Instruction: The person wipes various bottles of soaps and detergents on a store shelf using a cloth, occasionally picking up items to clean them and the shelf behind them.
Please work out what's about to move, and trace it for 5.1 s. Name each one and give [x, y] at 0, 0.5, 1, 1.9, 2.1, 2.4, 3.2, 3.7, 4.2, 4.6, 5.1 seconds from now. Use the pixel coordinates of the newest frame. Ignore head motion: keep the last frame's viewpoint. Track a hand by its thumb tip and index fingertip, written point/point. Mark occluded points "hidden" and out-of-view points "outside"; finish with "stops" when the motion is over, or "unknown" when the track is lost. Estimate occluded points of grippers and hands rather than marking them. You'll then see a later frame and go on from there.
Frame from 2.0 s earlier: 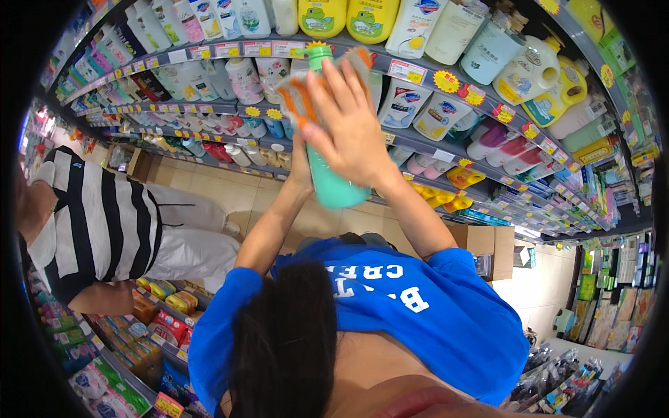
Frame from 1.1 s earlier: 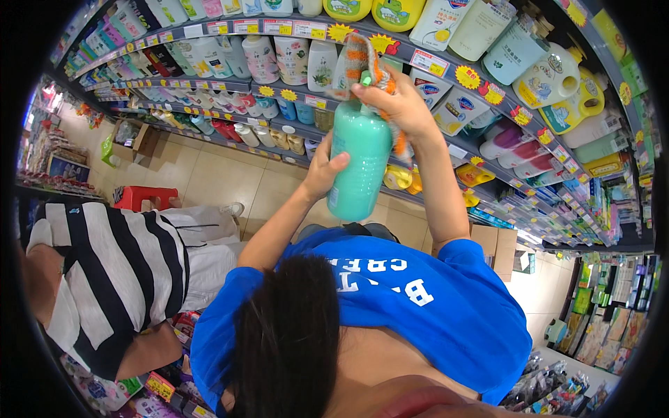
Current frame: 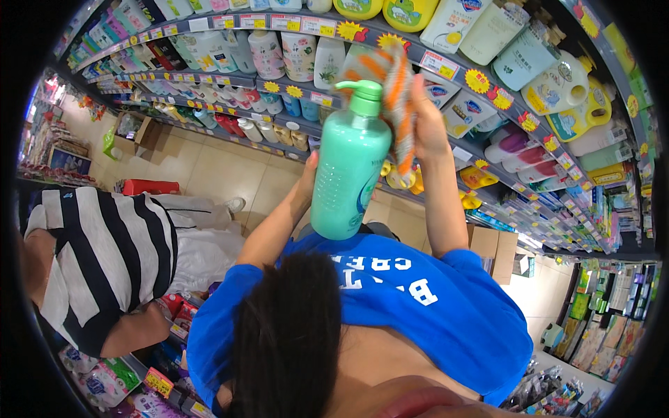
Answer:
green pump shampoo bottle: [349, 167] [350, 180] [349, 178] [325, 131] [326, 127] [321, 141] [327, 100] [339, 138] [332, 118] [341, 100] outside
orange and grey striped cloth: [395, 99] [363, 105] [359, 103] [334, 179] [330, 179] [317, 126] [347, 162] [369, 119] [374, 156] [380, 171] [420, 115]
left hand: [309, 149]/[371, 146] [312, 150]/[383, 164] [311, 152]/[372, 156] [284, 118]/[348, 115] [295, 113]/[356, 115] [295, 112]/[338, 94] [273, 114]/[289, 85] [325, 165]/[325, 120] [302, 137]/[321, 105] [356, 155]/[316, 76] [494, 55]/outside
right hand: [401, 81]/[369, 67] [352, 92]/[360, 96] [368, 83]/[346, 74] [332, 213]/[324, 211] [334, 215]/[324, 215] [320, 130]/[305, 99] [357, 143]/[354, 120] [360, 61]/[347, 48] [375, 118]/[354, 93] [371, 123]/[352, 108] [461, 104]/[433, 86]

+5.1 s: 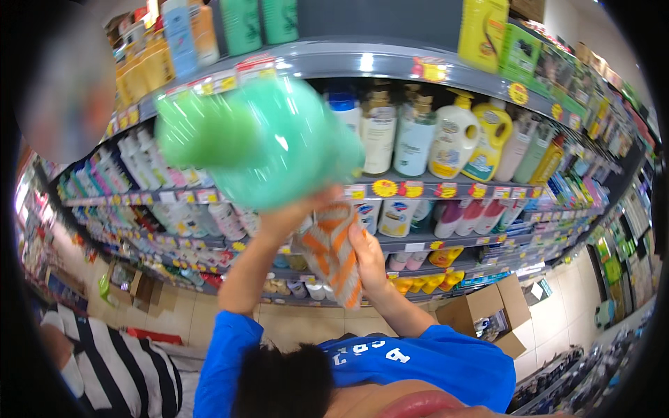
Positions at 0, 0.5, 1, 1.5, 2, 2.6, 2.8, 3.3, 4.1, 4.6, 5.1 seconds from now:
green pump shampoo bottle: [280, 141] outside [431, 7] hidden hidden [453, 22] [453, 22] [453, 22] [453, 22] hidden hidden
orange and grey striped cloth: [333, 249] [428, 251] [448, 236] [448, 234] [443, 234] [449, 235] [467, 225] [431, 255] [379, 209] [278, 296] [286, 303]
green pump shampoo bottle: [240, 21] [240, 21] [240, 21] [240, 21] [240, 21] [240, 21] [240, 21] [244, 18] [284, 175] [265, 267] [284, 278]
left hand: [341, 192]/[318, 149] outside [442, 2]/outside [440, 6]/[422, 1] [438, 2]/[450, 16] outside outside [252, 18]/[233, 24] [252, 187]/[267, 151] [244, 267]/[264, 247] [254, 267]/[299, 264]
right hand: [359, 226]/[337, 222] [449, 234]/[434, 227] [466, 221]/[451, 216] [464, 220]/[449, 217] [458, 221]/[445, 217] [466, 218]/[448, 212] [487, 212]/[469, 201] [455, 221]/[439, 211] [360, 233]/[346, 179] [282, 316]/[275, 275] [296, 329]/[280, 320]

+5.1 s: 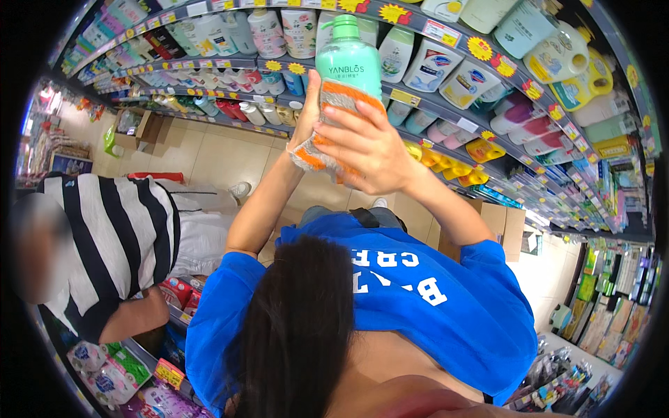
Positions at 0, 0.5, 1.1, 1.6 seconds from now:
orange and grey striped cloth: [337, 127] [387, 115] [434, 102] [406, 101]
green pump shampoo bottle: [348, 92] [378, 106] [392, 122] [385, 127]
left hand: [304, 73]/[364, 83] [371, 110]/[375, 85] [413, 150]/[391, 81] [406, 146]/[382, 85]
right hand: [339, 165]/[323, 148] [368, 130]/[404, 78] [416, 71]/[425, 55] [406, 71]/[402, 52]

